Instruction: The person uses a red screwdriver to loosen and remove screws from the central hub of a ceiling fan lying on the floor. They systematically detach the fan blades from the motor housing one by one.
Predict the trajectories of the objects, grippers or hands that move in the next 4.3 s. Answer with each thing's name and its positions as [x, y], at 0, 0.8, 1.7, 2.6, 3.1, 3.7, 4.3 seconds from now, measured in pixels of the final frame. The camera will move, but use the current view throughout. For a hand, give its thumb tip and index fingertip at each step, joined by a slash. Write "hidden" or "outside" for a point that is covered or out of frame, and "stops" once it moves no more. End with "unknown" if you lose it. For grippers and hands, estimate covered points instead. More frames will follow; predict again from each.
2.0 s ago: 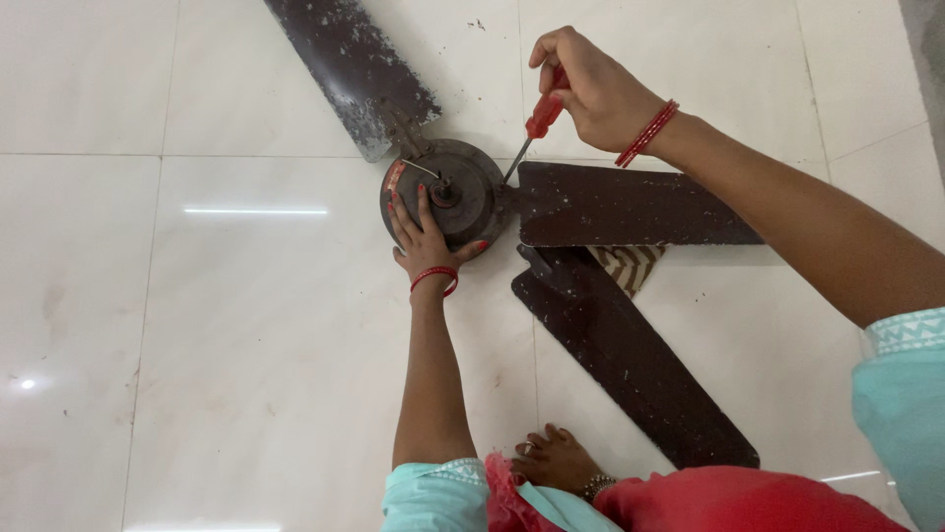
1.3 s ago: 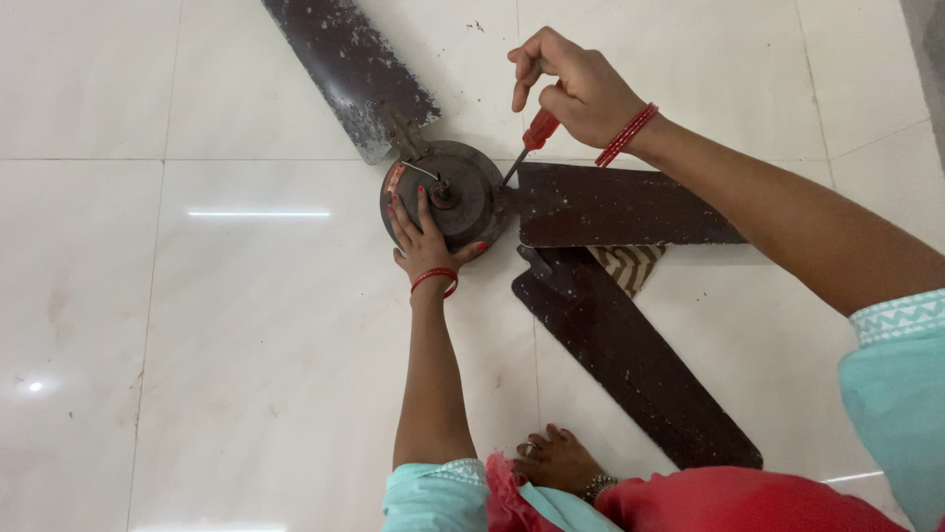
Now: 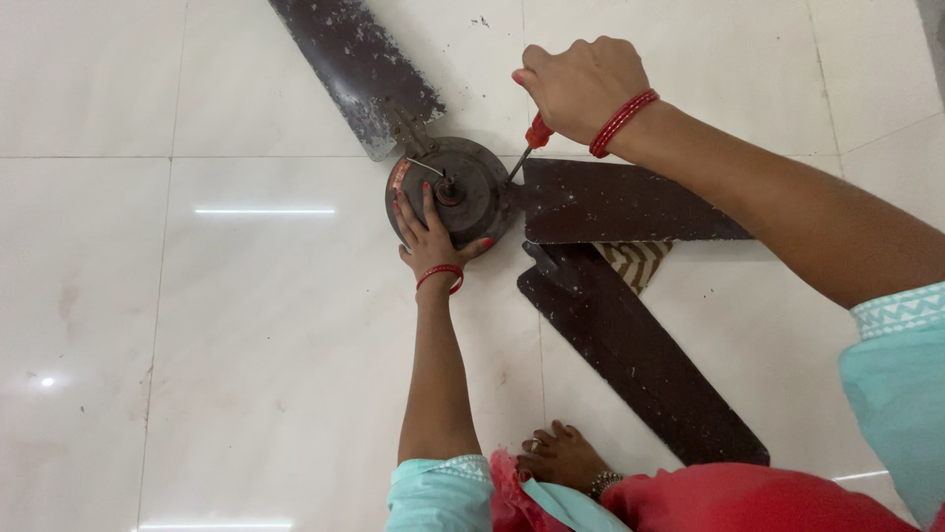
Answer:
right hand: [516, 81]/[546, 78] [545, 104]/[532, 88] [514, 95]/[540, 67] [500, 89]/[519, 51] [510, 112]/[499, 94] [502, 94]/[509, 65] [531, 108]/[524, 73]

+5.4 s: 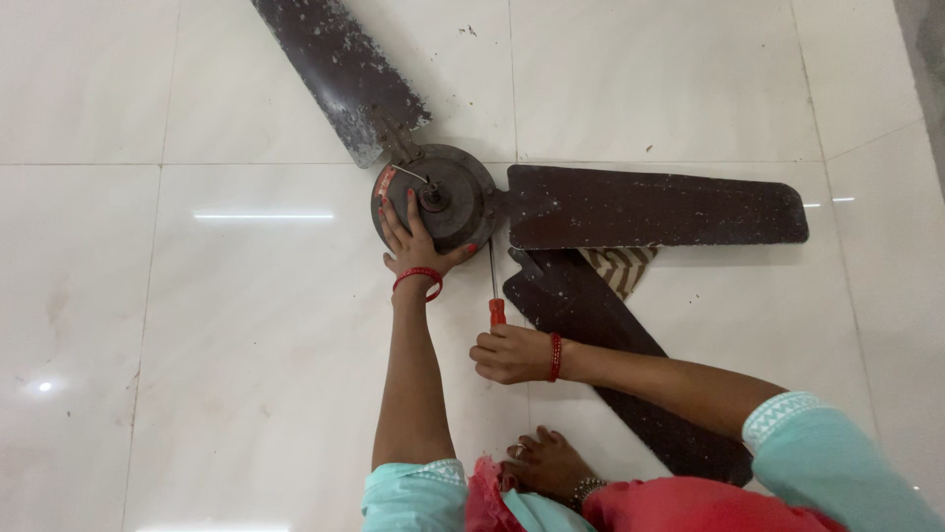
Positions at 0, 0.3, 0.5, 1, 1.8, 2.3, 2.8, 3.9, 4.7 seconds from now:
red-handled screwdriver: [496, 304] [486, 307] [478, 310] [478, 310] [478, 310] [478, 310] [478, 310] [550, 196] [542, 194]
small dark screw: [490, 192] [490, 192] [490, 192] [483, 187] [483, 190] [483, 195] hidden [501, 305] [501, 305]
right hand: [492, 362]/[500, 360] [486, 361]/[485, 350] [464, 268]/[476, 257] [487, 192]/[484, 189] [490, 193]/[486, 189] [489, 210]/[486, 210] [488, 311]/[478, 303] [554, 191]/[576, 167] [546, 189]/[567, 169]

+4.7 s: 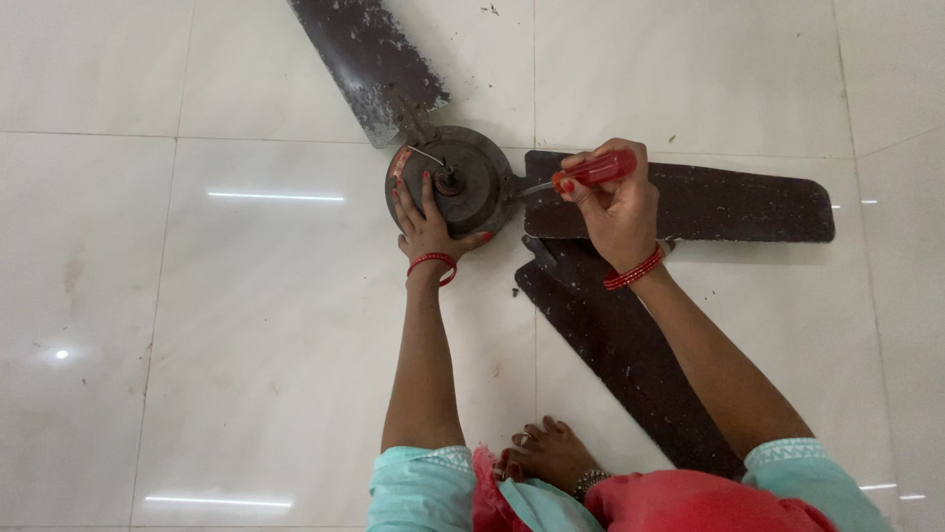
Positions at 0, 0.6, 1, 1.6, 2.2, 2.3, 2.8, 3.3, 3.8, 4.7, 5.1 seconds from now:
red-handled screwdriver: [564, 179] [564, 166] [551, 165] [539, 154] [544, 148] [542, 150] [545, 153] [544, 155] [546, 157] [517, 160] [543, 162]
right hand: [569, 174]/[592, 153] [562, 156]/[600, 132] [545, 160]/[578, 133] [539, 153]/[549, 118] [541, 152]/[556, 122] [534, 147]/[553, 128] [540, 132]/[556, 100] [552, 140]/[559, 132] [554, 107]/[555, 113] [508, 165]/[510, 150] [537, 138]/[573, 133]

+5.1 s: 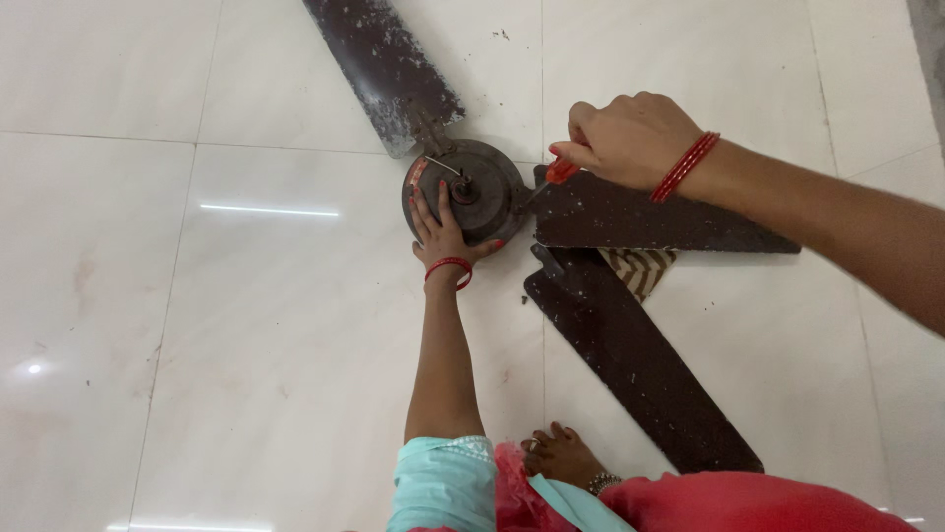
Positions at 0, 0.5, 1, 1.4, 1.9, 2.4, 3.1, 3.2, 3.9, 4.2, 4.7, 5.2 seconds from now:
red-handled screwdriver: [558, 173] [556, 163] [556, 155] [554, 160] [552, 158] [546, 159] [555, 155] [558, 155] [570, 170] [579, 250] [534, 305] [517, 308]
right hand: [556, 149]/[589, 145] [582, 144]/[559, 143] [549, 132]/[555, 119] [583, 147]/[563, 153] [552, 129]/[564, 122] [558, 160]/[556, 142] [550, 121]/[582, 99] [554, 121]/[591, 118] [579, 141]/[585, 136] [593, 254]/[595, 242] [548, 355]/[546, 349] [513, 215]/[519, 201]

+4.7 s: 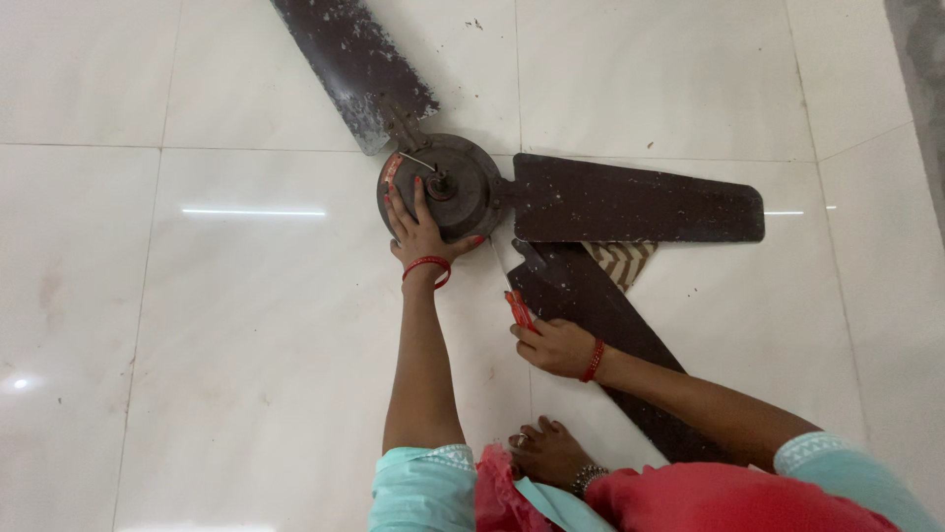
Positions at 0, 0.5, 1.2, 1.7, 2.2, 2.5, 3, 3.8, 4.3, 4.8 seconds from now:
dark brown fan blade: [636, 202] [636, 202] [636, 202] [636, 202] [636, 202] [636, 202] [636, 202] [674, 203] [682, 200] [682, 200]
small dark screw: [496, 201] [494, 203] [492, 203] [493, 201] [495, 204] [497, 201] [506, 228] [517, 232] hidden hidden
left hand: [483, 247]/[417, 179] [480, 249]/[413, 181] [480, 249]/[412, 182] [481, 248]/[414, 180] [482, 249]/[415, 181] [481, 249]/[416, 180] [483, 248]/[417, 181] [484, 251]/[416, 183] [491, 244]/[420, 188] [501, 220]/[423, 196]
right hand: [531, 350]/[528, 344] [489, 210]/[494, 196] [490, 202]/[498, 199] [496, 204]/[490, 200] [492, 212]/[503, 197] [497, 205]/[501, 198] [508, 254]/[504, 237] [543, 208]/[526, 172] [444, 187]/[439, 168] [460, 191]/[453, 166]

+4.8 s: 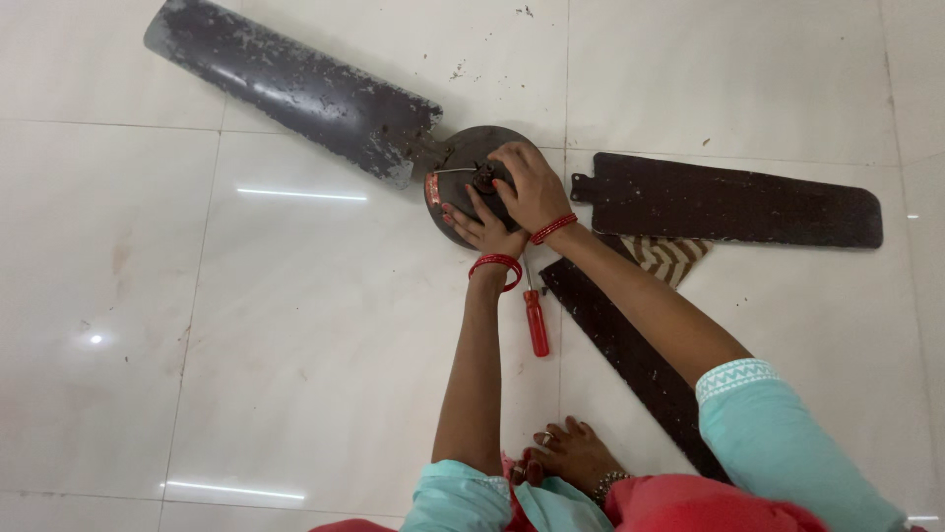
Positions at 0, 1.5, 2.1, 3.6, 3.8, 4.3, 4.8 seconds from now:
red-handled screwdriver: [532, 297] [532, 297] hidden [561, 177] [561, 181] [560, 180] [539, 185]
round fan motor with paint-flecked blade: [486, 185] [503, 188] [504, 172] [527, 175] stops
left hand: [539, 214]/[462, 186] [620, 195]/[546, 183] [546, 181]/[522, 173] [486, 251]/[456, 172] stops
right hand: [501, 183]/[496, 157] [534, 314]/[537, 301] [545, 306]/[534, 286] [554, 177]/[580, 140] [554, 181]/[578, 144] [553, 181]/[580, 141] [529, 187]/[535, 156]

